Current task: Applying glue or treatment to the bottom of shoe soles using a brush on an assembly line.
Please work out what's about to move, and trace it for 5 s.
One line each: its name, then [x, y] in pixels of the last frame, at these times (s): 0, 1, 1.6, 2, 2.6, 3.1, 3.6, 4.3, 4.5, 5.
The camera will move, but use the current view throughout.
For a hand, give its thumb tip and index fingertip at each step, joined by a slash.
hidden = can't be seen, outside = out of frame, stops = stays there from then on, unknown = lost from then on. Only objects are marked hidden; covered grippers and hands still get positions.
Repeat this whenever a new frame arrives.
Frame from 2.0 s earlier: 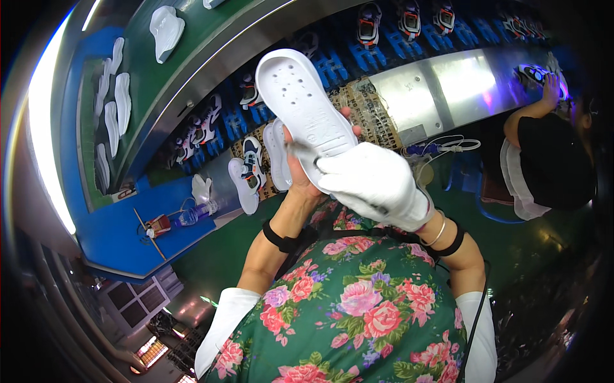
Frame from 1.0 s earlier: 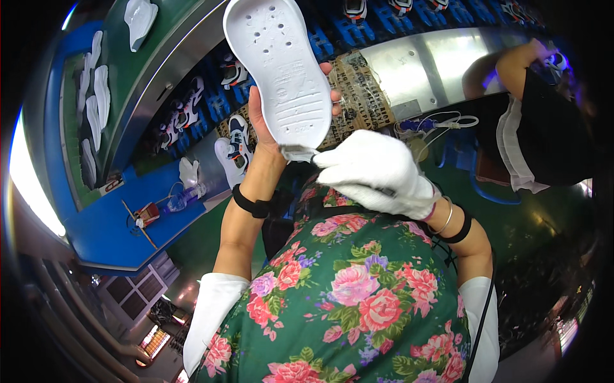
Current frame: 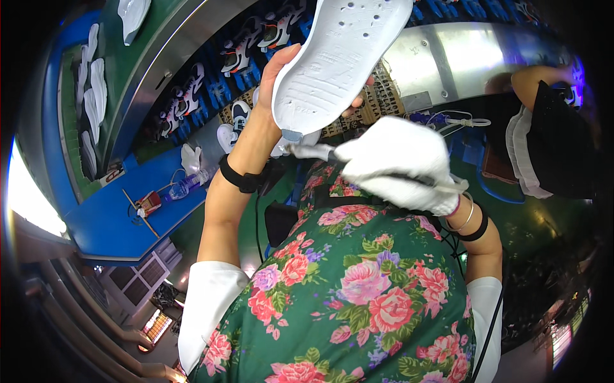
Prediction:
glue brush with black handle: [336, 155] [377, 120] [370, 155] [420, 128] [398, 105] [374, 116] [370, 112] [451, 109] [452, 111] [456, 102]
white shoe sole: [334, 59] [344, 46] [340, 54] [317, 65] [244, 129] [248, 126] [262, 122] stops
left hand: [294, 41]/[362, 45] [301, 43]/[363, 39] [298, 62]/[356, 60] [275, 86]/[336, 69] [236, 137]/[260, 116] [240, 145]/[262, 126] [267, 160]/[288, 160] unknown
right hand: [362, 177]/[351, 168] [392, 130]/[386, 116] [387, 161]/[384, 152] [436, 135]/[437, 124] [414, 107]/[411, 96] [388, 116]/[383, 105] [384, 113]/[378, 102] [462, 119]/[465, 110] [460, 118]/[461, 109] [465, 109]/[465, 99]

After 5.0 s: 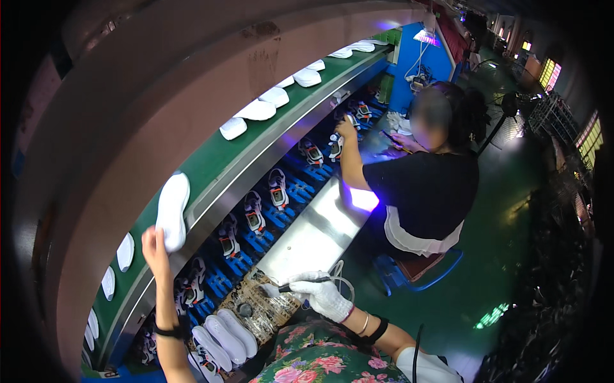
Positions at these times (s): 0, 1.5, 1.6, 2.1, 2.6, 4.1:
glue brush with black handle: [286, 287] [231, 308] [232, 313] [230, 294] [238, 331] [266, 334]
white shoe sole: [173, 211] [244, 309] [242, 307] [240, 298] [220, 299] [245, 298]
left hand: [164, 233]/[160, 232] [212, 306]/[241, 288] [210, 305]/[240, 287] [205, 297]/[233, 279] [193, 301]/[239, 294] [210, 278]/[253, 278]
right hand: [294, 286]/[291, 281] [243, 320]/[232, 315] [244, 320]/[236, 314] [249, 311]/[239, 306] [256, 337]/[244, 332] [271, 339]/[267, 336]

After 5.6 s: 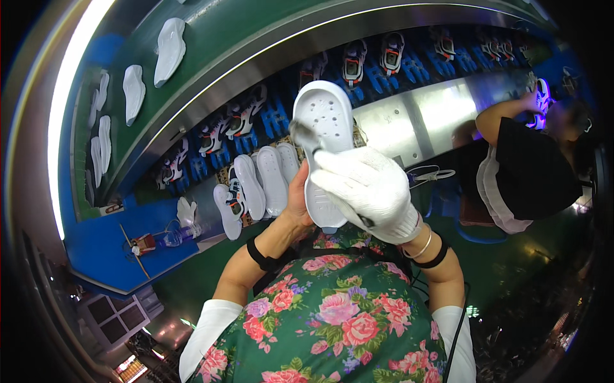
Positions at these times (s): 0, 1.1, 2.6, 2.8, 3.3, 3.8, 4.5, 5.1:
glue brush with black handle: [320, 156] [331, 202] [336, 197] [352, 193] [343, 189] [365, 171] [373, 144] [393, 155]
white shoe sole: [323, 153] [334, 144] [346, 136] [353, 137] [352, 132] [344, 117] [330, 133] [288, 133]
left hand: [297, 158]/[338, 153] [266, 144]/[327, 128] [307, 109]/[355, 119] [313, 110]/[360, 123] [309, 102]/[366, 117] [306, 109]/[358, 111] [312, 121]/[352, 122] [282, 117]/[319, 108]
right hand: [343, 182]/[327, 168] [340, 214]/[333, 203] [353, 228]/[341, 218] [363, 209]/[364, 204] [355, 210]/[354, 203] [386, 173]/[381, 162] [376, 162]/[375, 154] [410, 157]/[406, 145]

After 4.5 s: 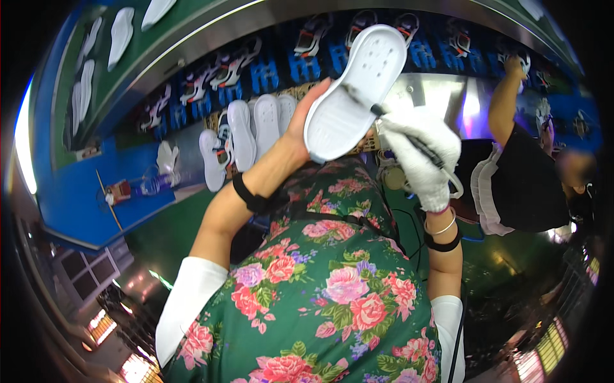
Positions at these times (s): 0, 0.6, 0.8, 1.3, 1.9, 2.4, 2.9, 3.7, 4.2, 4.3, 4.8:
glue brush with black handle: [386, 117] [398, 132] [383, 133] [360, 136] [368, 132] [401, 136] [416, 141] [354, 114] [344, 105] [315, 135] [346, 106]
white shoe sole: [353, 94] [300, 85] [235, 112] [232, 129] [250, 129] stops
white shoe sole: hidden hidden hidden hidden hidden hidden outside [320, 120] [337, 132] [327, 128] [314, 132]
left hand: [320, 80]/[362, 90] [289, 69]/[330, 69] [253, 107]/[290, 95] [236, 146]/[261, 133] [254, 173]/[275, 174] outside unknown
right hand: [384, 136]/[386, 127] [415, 138]/[414, 126] [400, 138]/[398, 126] [376, 138]/[374, 126] [383, 135]/[381, 124] [412, 146]/[416, 137] [424, 151]/[428, 143] [363, 130]/[366, 113] [344, 146]/[335, 129] [336, 161]/[327, 145] [350, 148]/[348, 129]

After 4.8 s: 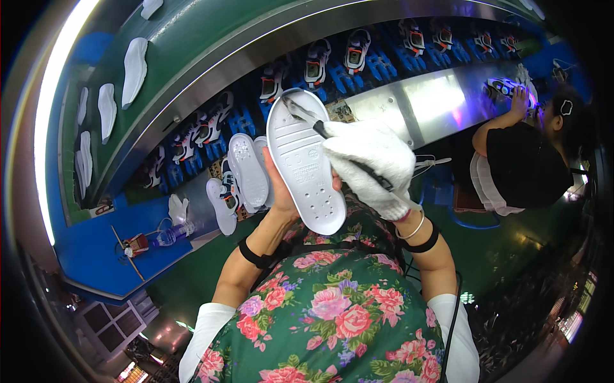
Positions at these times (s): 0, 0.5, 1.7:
glue brush with black handle: [322, 129] [303, 180] [323, 186]
white shoe sole: [304, 161] [295, 150] [292, 126]
left hand: [254, 147]/[307, 122] [253, 140]/[316, 129] [237, 112]/[312, 104]
right hand: [336, 166]/[328, 149] [325, 197]/[313, 190] [341, 214]/[331, 206]

